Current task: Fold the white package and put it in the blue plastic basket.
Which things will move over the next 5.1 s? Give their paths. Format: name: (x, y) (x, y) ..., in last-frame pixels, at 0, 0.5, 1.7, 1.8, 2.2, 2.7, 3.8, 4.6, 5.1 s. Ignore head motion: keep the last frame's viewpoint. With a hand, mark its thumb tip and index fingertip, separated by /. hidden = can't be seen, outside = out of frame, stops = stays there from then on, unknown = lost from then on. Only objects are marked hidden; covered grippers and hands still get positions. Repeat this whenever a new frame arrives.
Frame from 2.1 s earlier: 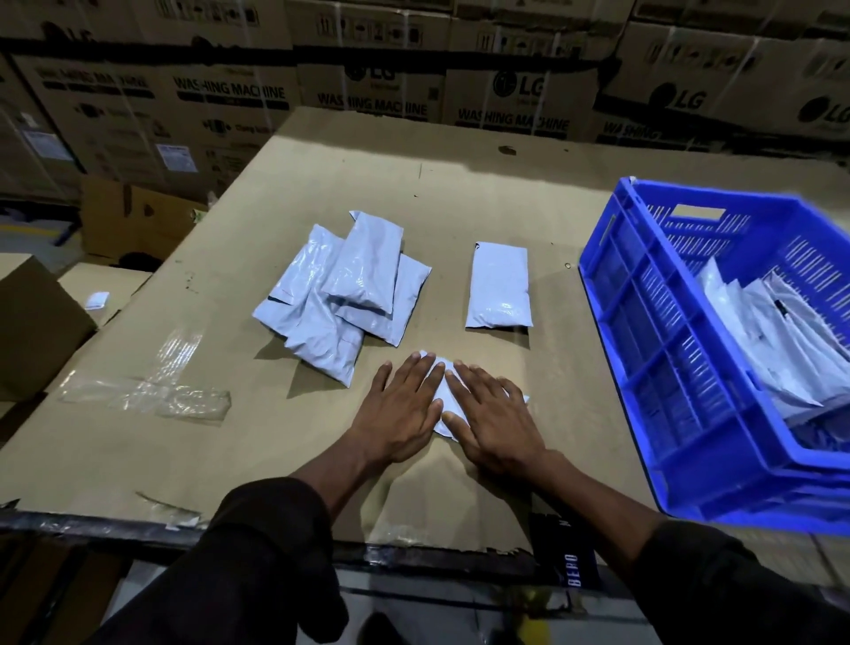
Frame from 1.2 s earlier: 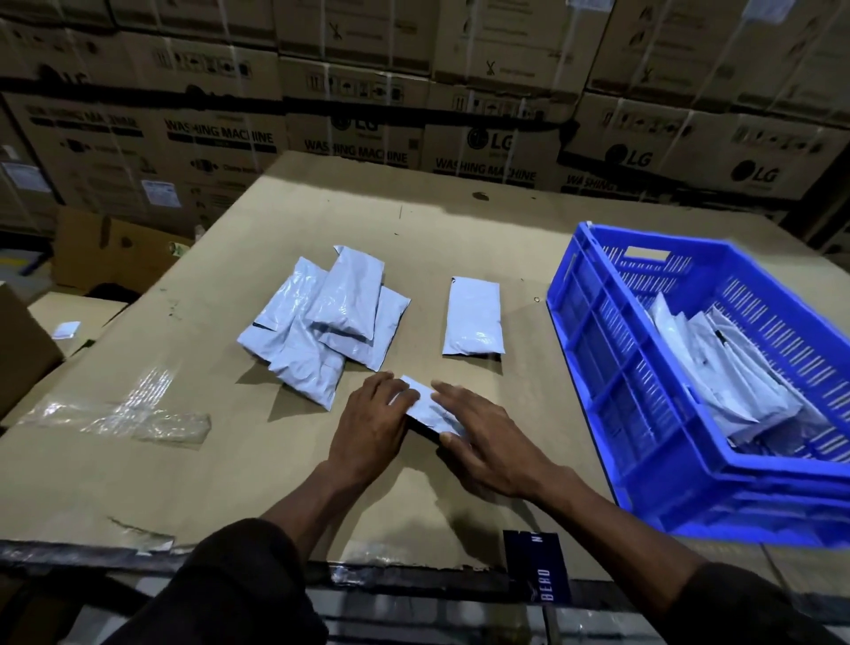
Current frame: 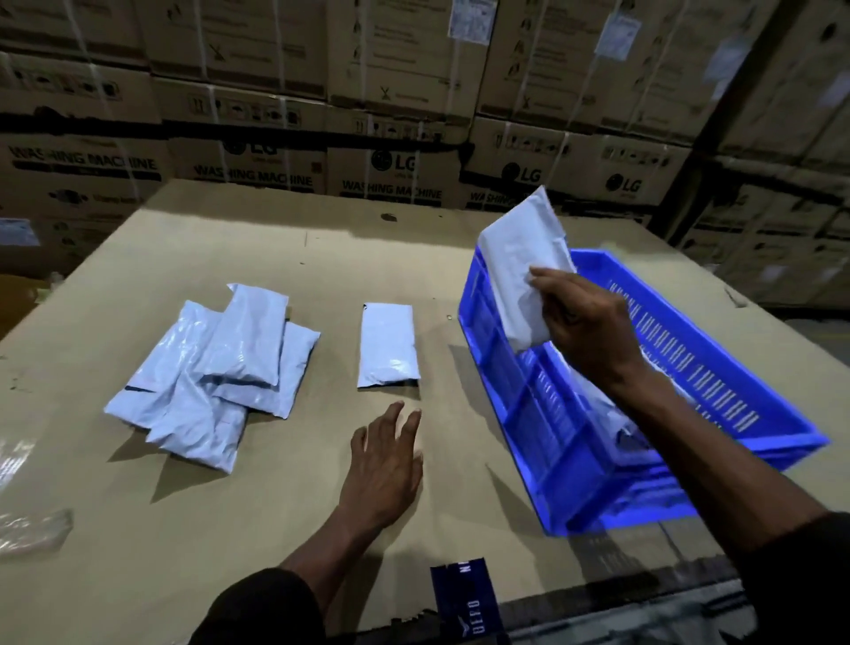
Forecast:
white plastic mailer package: (526, 269) (628, 316) (695, 316) (697, 317) (686, 327) (658, 366) (667, 349) hidden hidden
white plastic mailer package: (388, 344) (388, 344) (388, 344) (388, 344) (388, 344) (388, 344) (394, 341) (365, 414) (379, 423)
left hand: (413, 461)/(411, 418) (457, 441)/(447, 417) (650, 366)/(636, 336) (655, 369)/(642, 341) (661, 367)/(632, 367) (640, 363)/(621, 347) (423, 400)/(400, 374) (303, 445)/(345, 425) (347, 425)/(336, 412)
right hand: (553, 296)/(538, 277) (639, 342)/(623, 324) (681, 332)/(678, 326) (682, 338)/(681, 328) (669, 343)/(660, 331) (643, 369)/(624, 345) (441, 306)/(431, 294) (389, 399)/(394, 397) (361, 412)/(359, 403)

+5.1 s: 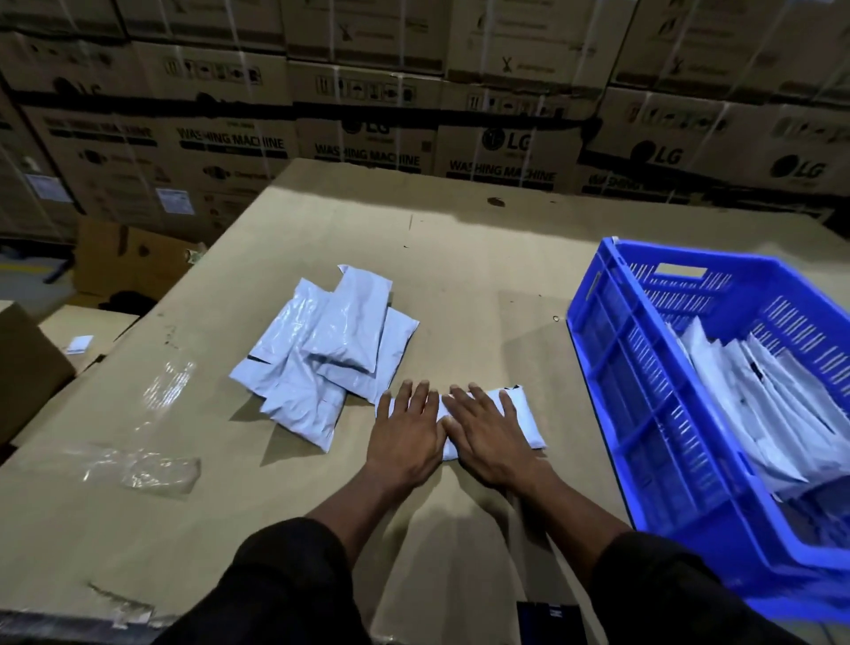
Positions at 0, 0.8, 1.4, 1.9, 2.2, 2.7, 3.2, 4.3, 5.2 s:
white plastic mailer package: (465, 424) (462, 428) (456, 429) (456, 428) (454, 426) (445, 431) (464, 455) (462, 463) (452, 447)
left hand: (435, 425)/(424, 407) (440, 428)/(432, 402) (437, 439)/(428, 407) (440, 433)/(432, 399) (442, 467)/(428, 423) (394, 441)/(406, 422) (422, 428)/(423, 400) (436, 457)/(428, 427) (412, 473)/(420, 442)
right hand: (452, 417)/(448, 403) (455, 424)/(448, 399) (460, 430)/(455, 401) (466, 453)/(459, 409) (466, 447)/(463, 414) (485, 491)/(441, 483) (516, 427)/(488, 444) (460, 461)/(449, 422) (460, 465)/(450, 437)

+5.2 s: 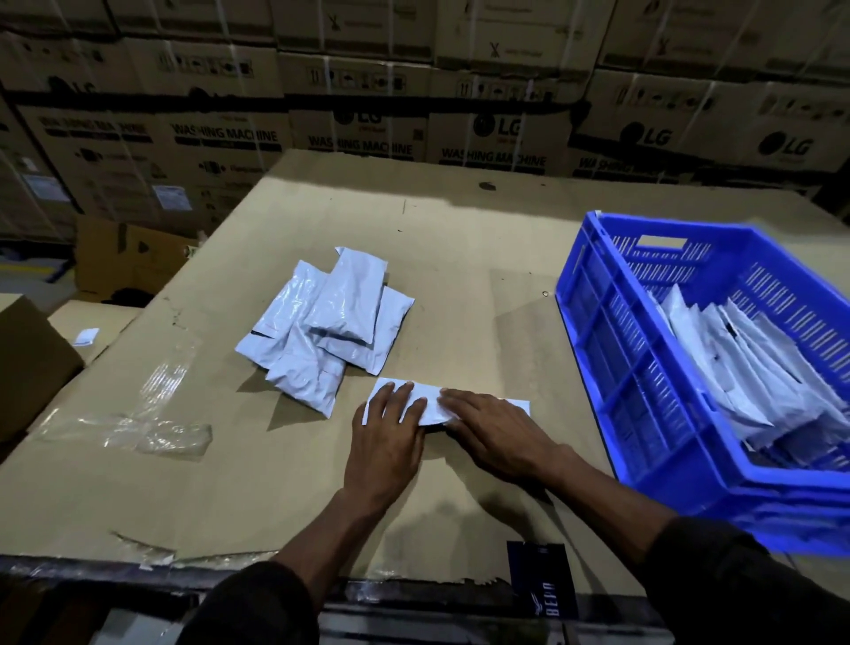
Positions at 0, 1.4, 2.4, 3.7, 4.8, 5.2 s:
white plastic mailer package: (446, 408) (432, 432) (430, 411) (571, 309) (845, 318) (848, 317)
left hand: (410, 433)/(416, 406) (425, 421)/(420, 393) (419, 457)/(412, 414) (481, 418)/(474, 375) (777, 345)/(758, 302) (809, 370)/(801, 337)
right hand: (453, 422)/(444, 399) (446, 434)/(437, 407) (450, 423)/(442, 399) (604, 321)/(575, 300) outside/(847, 328) (847, 343)/(833, 330)

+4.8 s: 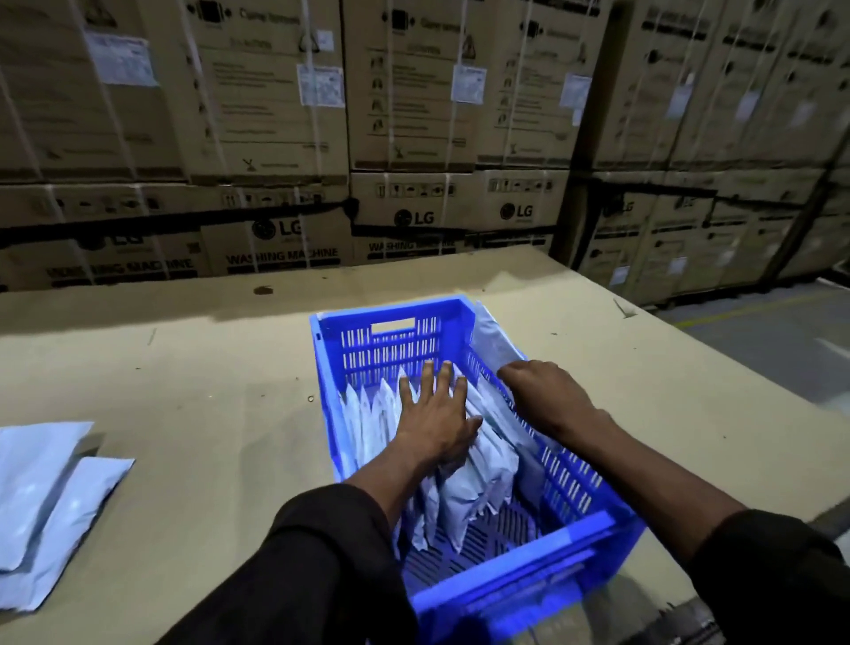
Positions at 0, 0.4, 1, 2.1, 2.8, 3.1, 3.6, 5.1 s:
white plastic mailer package: (507, 376) (514, 372) (504, 412) hidden hidden hidden hidden hidden
white plastic mailer package: (29, 485) (29, 485) (29, 485) (29, 485) (128, 477) (203, 533) (240, 546) (248, 559)
left hand: (476, 412)/(459, 372) (513, 421)/(507, 390) (498, 421)/(483, 410) (116, 543)/(90, 516) (41, 549)/(27, 498) (95, 609)/(128, 524) (150, 564)/(153, 556) (152, 561)/(146, 531)
right hand: (523, 388)/(512, 383) (518, 396)/(510, 385) (506, 415)/(501, 410) (130, 463)/(139, 438) (95, 529)/(110, 490) (148, 517)/(170, 492) (166, 543)/(184, 523) (182, 550)/(185, 519)

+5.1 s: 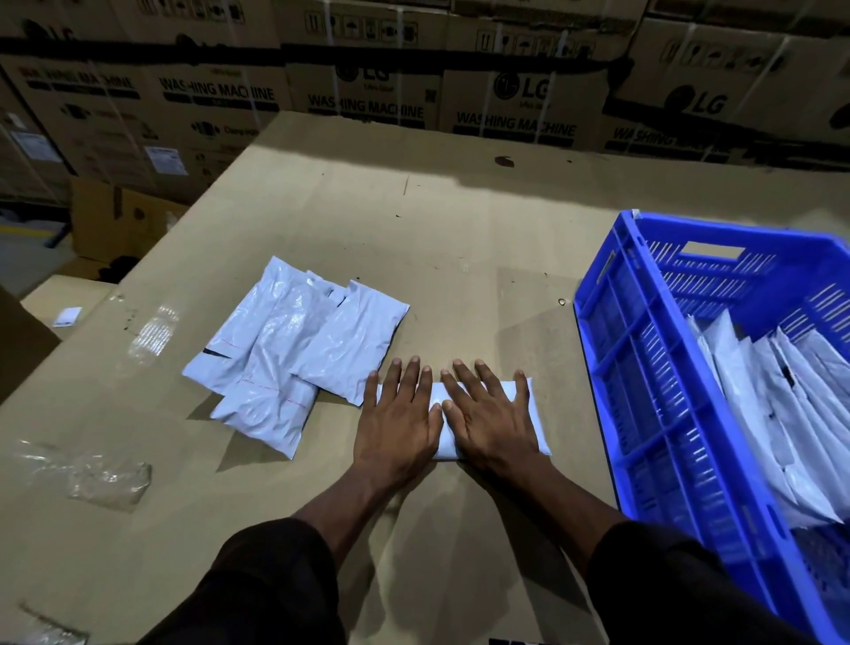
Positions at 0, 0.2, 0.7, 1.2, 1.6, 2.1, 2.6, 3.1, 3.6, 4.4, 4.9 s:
white plastic mailer package: (462, 420) (463, 418) (461, 419) (456, 417) (450, 420) (448, 420) (444, 415) (457, 401) (446, 423) (442, 397) (437, 400)
left hand: (430, 402)/(419, 372) (431, 402)/(419, 371) (432, 408)/(420, 381) (442, 424)/(432, 385) (439, 426)/(428, 396) (439, 430)/(426, 411) (427, 461)/(419, 416) (401, 421)/(415, 403) (415, 392)/(423, 365) (426, 396)/(425, 370) (429, 403)/(422, 374)
right hand: (452, 403)/(449, 375) (453, 403)/(451, 375) (450, 404)/(449, 383) (468, 414)/(467, 385) (465, 417)/(462, 378) (461, 432)/(457, 393) (460, 432)/(463, 391) (475, 430)/(470, 440) (480, 388)/(463, 404) (447, 400)/(443, 370) (450, 400)/(448, 377)

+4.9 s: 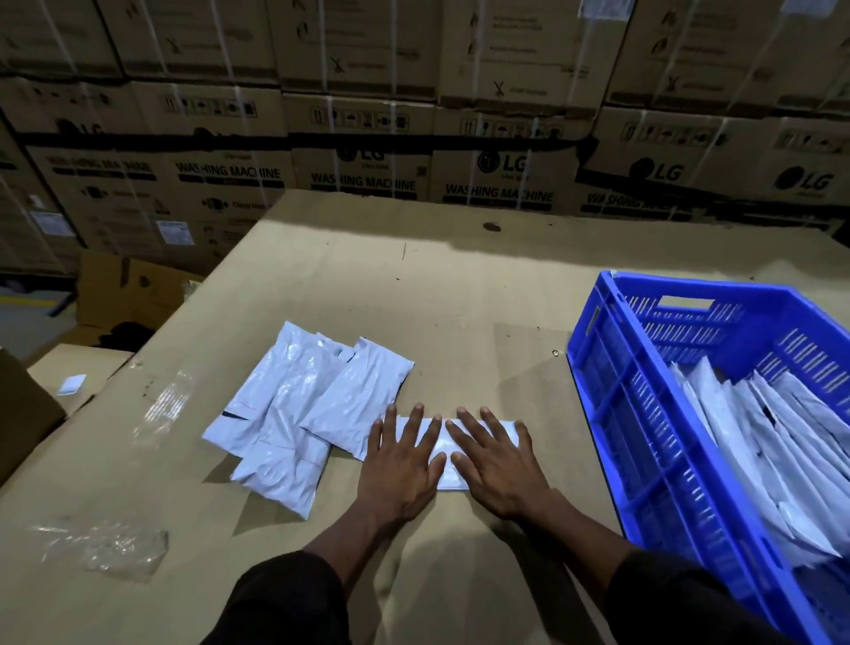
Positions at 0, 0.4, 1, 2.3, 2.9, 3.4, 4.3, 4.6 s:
white plastic mailer package: (448, 453) (455, 451) (451, 452) (438, 447) (475, 425) (534, 413) (841, 368) outside
left hand: (438, 457)/(430, 429) (436, 459)/(432, 425) (435, 468)/(428, 430) (387, 476)/(412, 451) (427, 425)/(422, 380) (463, 496)/(453, 469) (766, 398)/(742, 341) (822, 454)/(789, 392)
right hand: (459, 453)/(456, 431) (475, 449)/(473, 417) (464, 465)/(457, 431) (468, 469)/(448, 436) (504, 448)/(472, 443) (559, 426)/(531, 415) outside/(829, 367) outside

